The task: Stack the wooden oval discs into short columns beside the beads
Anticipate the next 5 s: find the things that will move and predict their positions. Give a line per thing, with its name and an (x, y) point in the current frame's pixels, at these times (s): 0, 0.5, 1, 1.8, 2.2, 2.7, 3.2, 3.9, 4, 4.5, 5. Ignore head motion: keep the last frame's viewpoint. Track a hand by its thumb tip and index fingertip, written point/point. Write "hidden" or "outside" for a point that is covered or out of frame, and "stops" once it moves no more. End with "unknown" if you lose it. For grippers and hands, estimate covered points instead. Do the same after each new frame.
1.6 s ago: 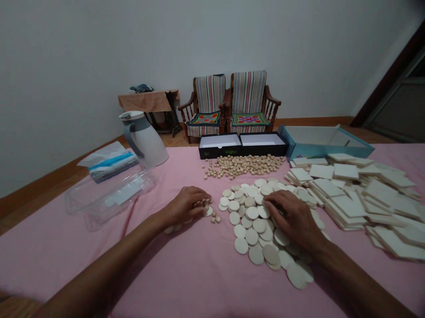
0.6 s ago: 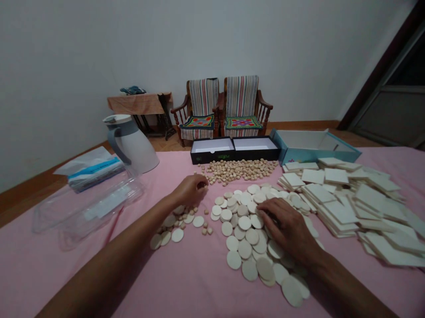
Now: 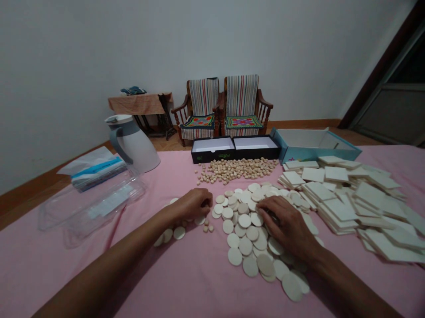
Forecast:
pale wooden disc: (174, 201) (174, 201) (174, 201) (174, 201) hidden hidden hidden hidden hidden (174, 202) (207, 208)
small bunch of wooden beads: (208, 228) (210, 229) (219, 236) (224, 243) (205, 181) hidden hidden hidden hidden hidden hidden
left hand: (208, 208)/(211, 208) (208, 235)/(215, 230) (218, 234)/(221, 238) (226, 247)/(232, 248) (208, 183)/(207, 182) (195, 211)/(204, 211) (197, 208)/(201, 207) (203, 212)/(207, 209) (203, 213)/(206, 213) (178, 209)/(182, 204) (200, 197)/(203, 194)

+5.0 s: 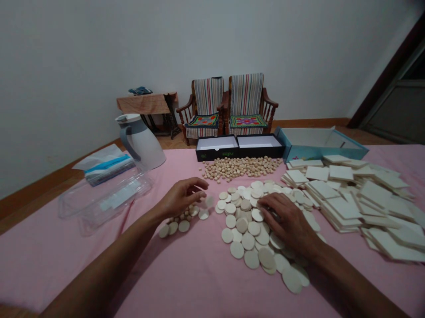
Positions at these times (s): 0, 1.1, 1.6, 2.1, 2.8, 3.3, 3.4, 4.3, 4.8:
left hand: (203, 192)/(207, 189) (193, 203)/(196, 201) (201, 203)/(203, 199) (207, 170)/(208, 166) (205, 188)/(207, 186) (186, 199)/(191, 198) (188, 197)/(191, 198) (193, 207)/(194, 206) (179, 200)/(178, 198)

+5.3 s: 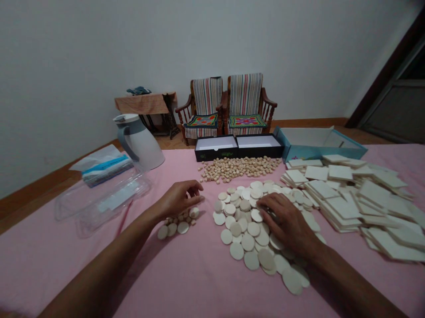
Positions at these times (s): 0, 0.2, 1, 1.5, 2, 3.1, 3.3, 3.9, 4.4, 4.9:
left hand: (202, 197)/(202, 194) (198, 215)/(198, 208) (198, 196)/(200, 193) (173, 217)/(175, 206) (187, 218)/(189, 210) (188, 221)/(191, 219) (180, 230)/(185, 224) (185, 235)/(190, 198) (196, 224)/(194, 200) (181, 203)/(176, 188)

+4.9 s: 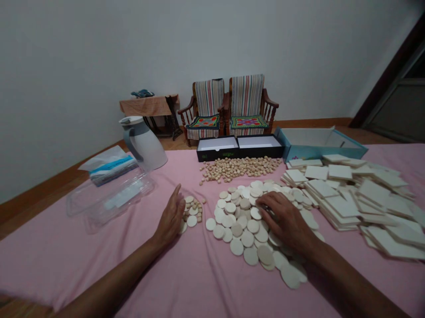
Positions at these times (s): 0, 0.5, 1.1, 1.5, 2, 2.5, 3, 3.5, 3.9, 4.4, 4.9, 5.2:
left hand: (183, 201)/(179, 187) (165, 205)/(167, 194) (157, 206)/(164, 196) (165, 208)/(171, 199) (204, 196)/(207, 194) (203, 200)/(205, 193) (199, 197)/(203, 193) (191, 199)/(199, 194) stops
right hand: (262, 209)/(256, 207) (209, 232)/(207, 230) (174, 219)/(174, 215) (199, 201)/(200, 201) (226, 197)/(220, 195) (215, 194)/(208, 192) (233, 189)/(228, 194) (220, 199)/(214, 199) (215, 199)/(210, 199) (225, 176)/(221, 174) (219, 198)/(215, 199) (220, 178)/(216, 176)

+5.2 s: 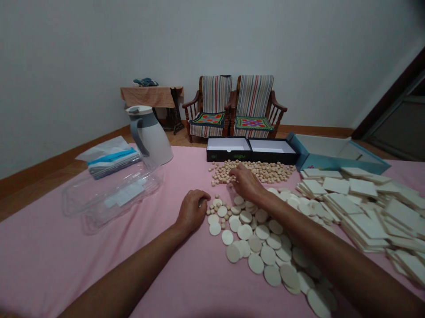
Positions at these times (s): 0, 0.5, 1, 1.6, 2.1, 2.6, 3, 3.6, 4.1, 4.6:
right hand: (236, 182)/(230, 178) (233, 189)/(227, 186) (233, 208)/(226, 207) (221, 198)/(215, 198) (222, 200)/(213, 198) (234, 198)/(226, 196) (232, 215)/(226, 213) (228, 220)/(223, 219) (235, 195)/(227, 191) (223, 225)/(216, 218)

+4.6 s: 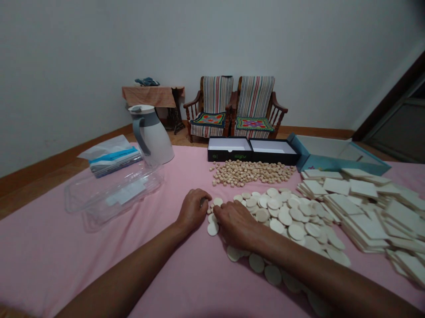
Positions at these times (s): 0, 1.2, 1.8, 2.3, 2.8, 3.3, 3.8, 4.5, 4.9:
pale wooden disc: (218, 201) (218, 201) (218, 201) (218, 201) (204, 204) hidden hidden hidden hidden
left hand: (205, 202)/(212, 202) (198, 198)/(207, 194) (196, 197)/(203, 190) (204, 201)/(210, 198) (208, 206)/(212, 202) (217, 220)/(219, 214) (215, 225)/(222, 220) (237, 193)/(241, 192) (235, 189)/(237, 185)
right hand: (224, 225)/(217, 217) (214, 208)/(211, 202) (210, 214)/(204, 213) (229, 191)/(222, 189) (226, 207)/(217, 203) (275, 207)/(267, 204) (304, 202)/(294, 198) (313, 200)/(305, 197) (307, 202)/(300, 200)

